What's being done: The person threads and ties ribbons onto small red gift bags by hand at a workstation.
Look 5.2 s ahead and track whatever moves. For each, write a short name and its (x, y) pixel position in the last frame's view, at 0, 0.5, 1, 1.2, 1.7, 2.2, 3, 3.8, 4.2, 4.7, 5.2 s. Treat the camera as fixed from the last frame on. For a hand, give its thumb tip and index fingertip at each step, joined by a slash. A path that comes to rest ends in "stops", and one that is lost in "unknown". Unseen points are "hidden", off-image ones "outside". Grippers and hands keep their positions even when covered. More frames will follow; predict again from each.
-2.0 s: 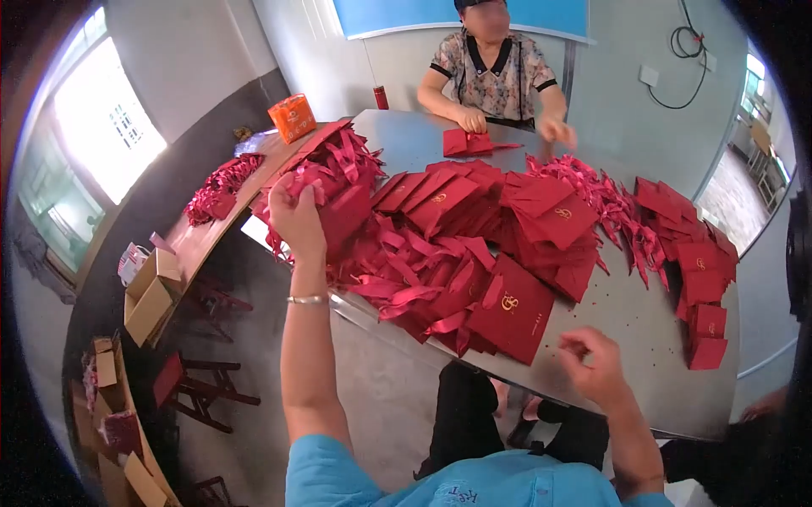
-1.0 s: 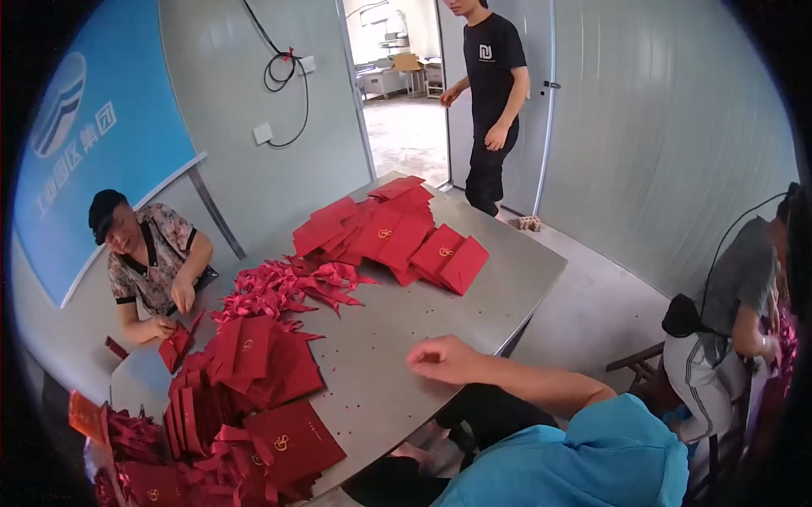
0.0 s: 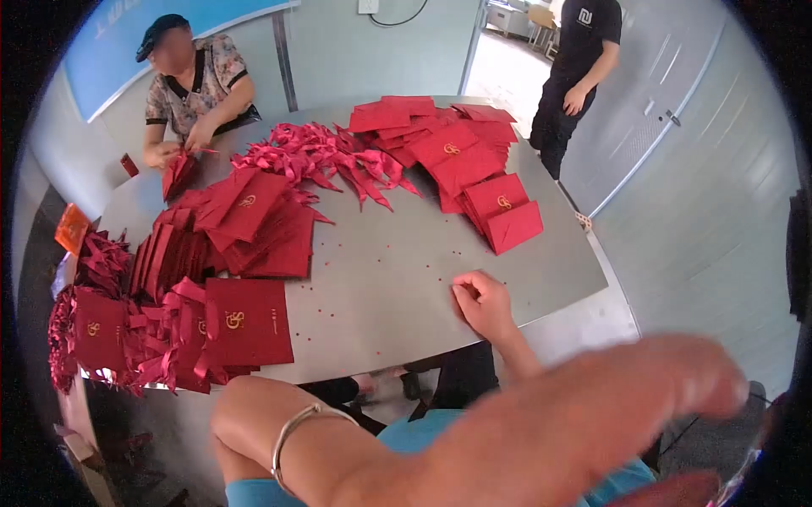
folded red gift bag without handles: (455, 156) (455, 156) (455, 156) (455, 156) (455, 156) (455, 156) (455, 156) (455, 156) (456, 163) (405, 207) (412, 253)
left hand: (655, 440)/(673, 391) (648, 463)/(675, 419) (420, 289)/(417, 283) (404, 266)/(402, 264) (395, 257)/(395, 258) (398, 255)/(398, 258) (399, 254)/(399, 260) (400, 257)/(400, 259) (386, 257)/(390, 262) (338, 211)/(332, 201) (382, 241)/(378, 231)
right hand: (461, 286)/(461, 282) (461, 286)/(462, 282) (458, 289)/(459, 284) (448, 288)/(452, 281) (299, 185)/(275, 151) (306, 174)/(303, 169) (325, 174)/(325, 165) (398, 175)/(390, 159) (468, 176)/(444, 160) (415, 238)/(388, 227) (419, 277)/(404, 248)

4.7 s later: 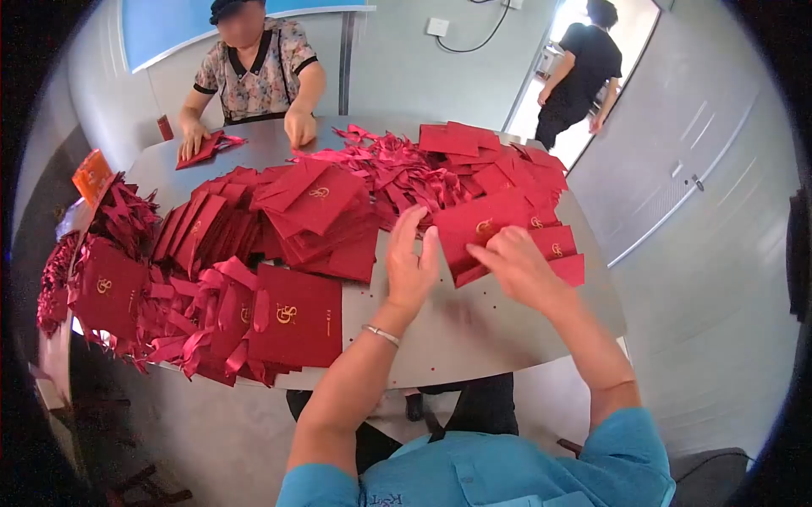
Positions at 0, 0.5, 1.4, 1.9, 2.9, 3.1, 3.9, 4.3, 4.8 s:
folded red gift bag without handles: (485, 234) (486, 278) (499, 306) (481, 336) (467, 351) stops
single red satin ribbon: hidden hidden hidden hidden hidden hidden hidden (393, 231) (418, 216)
left hand: (430, 226)/(423, 214) (466, 263)/(467, 253) (486, 282)/(487, 267) (488, 301)/(496, 289) (474, 320)/(472, 313) (469, 317)/(464, 310) stops
right hand: (496, 265)/(475, 250) (493, 301)/(490, 273) (507, 289)/(519, 266) (496, 304)/(503, 295) (483, 298)/(483, 296) (440, 241)/(440, 234) (416, 234)/(417, 228) (398, 234)/(399, 230) (417, 192)/(416, 198)

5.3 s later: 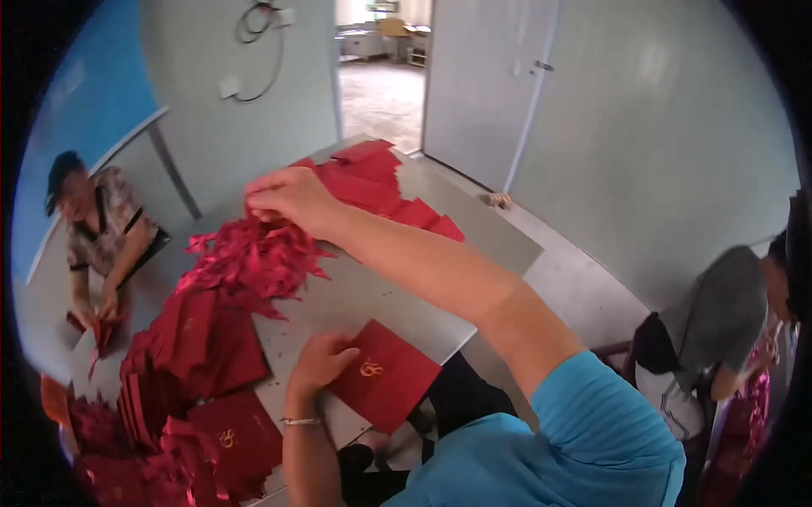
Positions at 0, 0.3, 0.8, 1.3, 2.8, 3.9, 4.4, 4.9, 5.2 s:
folded red gift bag without handles: (382, 375) (380, 373) (380, 366) (400, 370) (429, 477) outside (414, 503) (415, 498) (421, 493)
single red satin ribbon: (255, 228) (350, 250) (541, 254) (561, 305) (450, 432) (381, 481) (489, 316) (384, 475) (387, 466)
left hand: (359, 357)/(357, 350) (351, 353)/(347, 350) (352, 346)/(353, 342) (375, 352)/(375, 343) (418, 473)/(411, 466) outside/(363, 505) outside/(386, 492) (413, 500)/(403, 481) (408, 500)/(401, 486)
right hand: (253, 185)/(251, 192) (380, 176)/(377, 182) (550, 219)/(540, 228) (589, 258)/(574, 259) (441, 417)/(428, 415) (359, 470)/(348, 465) (487, 242)/(476, 236) (380, 472)/(374, 470) (380, 463)/(374, 465)

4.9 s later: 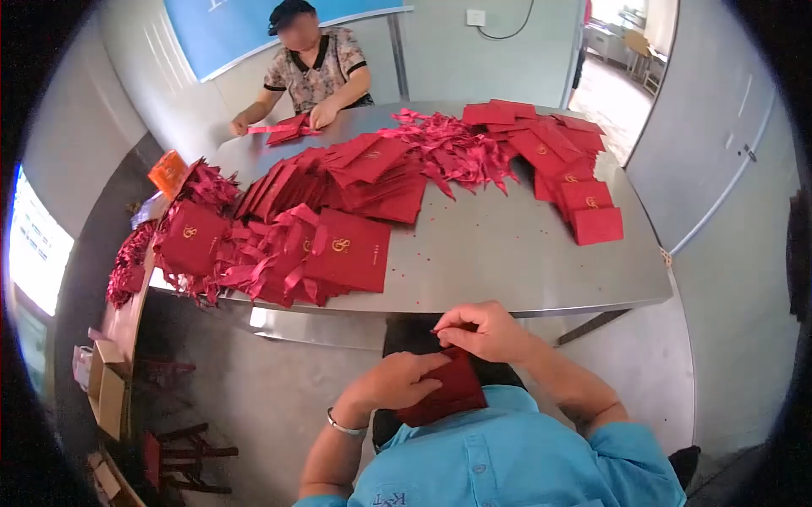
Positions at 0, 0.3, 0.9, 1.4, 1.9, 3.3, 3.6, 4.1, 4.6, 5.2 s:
folded red gift bag without handles: (440, 387) (452, 382) (459, 373) (459, 372) (438, 364) (416, 360) (418, 357) (420, 359) (426, 360) (426, 364)
single red satin ribbon: (444, 340) (453, 336) (458, 317) (463, 316) (467, 316) (439, 316) (445, 311) (447, 313) (455, 310) (455, 316)
left hand: (437, 386)/(446, 366) (438, 378)/(445, 364) (437, 365)/(446, 350) (441, 358)/(446, 341) (435, 348)/(438, 342) (407, 354)/(411, 339) (413, 344)/(416, 331) (417, 341)/(416, 334) stops
right hand: (445, 334)/(441, 331) (451, 328)/(445, 327) (455, 314)/(450, 319) (470, 316)/(466, 317) (459, 315)/(455, 313) (430, 324)/(428, 318) (436, 317)/(435, 311) (433, 320)/(435, 313) (440, 317)/(443, 312) (442, 320)/(443, 315)

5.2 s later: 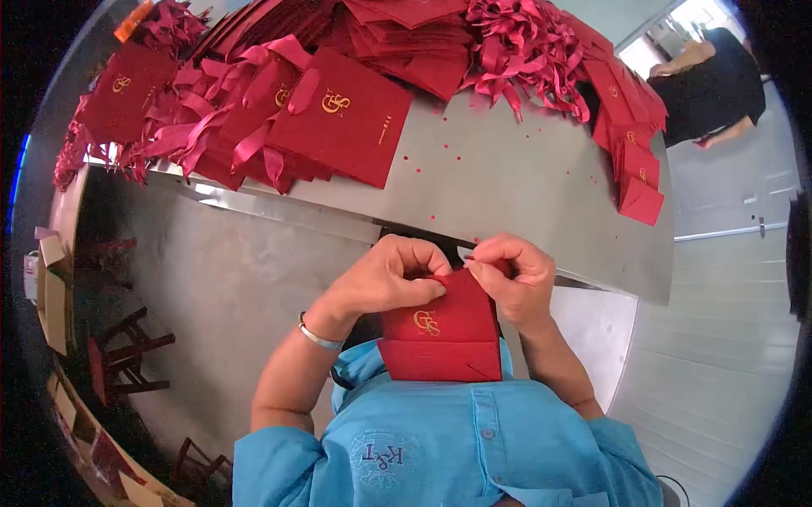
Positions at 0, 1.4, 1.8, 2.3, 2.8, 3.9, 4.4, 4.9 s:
folded red gift bag without handles: (439, 327) (449, 325) (446, 320) (442, 321) (437, 320) (423, 324) (425, 342) (437, 341)
single red satin ribbon: (496, 266) (494, 265) (490, 261) (494, 265) (477, 270) (449, 284) hidden hidden
left hand: (438, 291)/(440, 284) (451, 293)/(447, 263) (444, 289)/(443, 258) (450, 287)/(444, 262) (449, 296)/(447, 285) (432, 291)/(438, 277) (441, 289)/(457, 272) (458, 287)/(462, 269)
right hand: (474, 265)/(480, 260) (470, 275)/(479, 261) (467, 267)/(476, 255) (471, 266)/(478, 260) (486, 271)/(488, 262) (462, 288)/(458, 285) (462, 291)/(461, 285) (473, 301)/(479, 296)

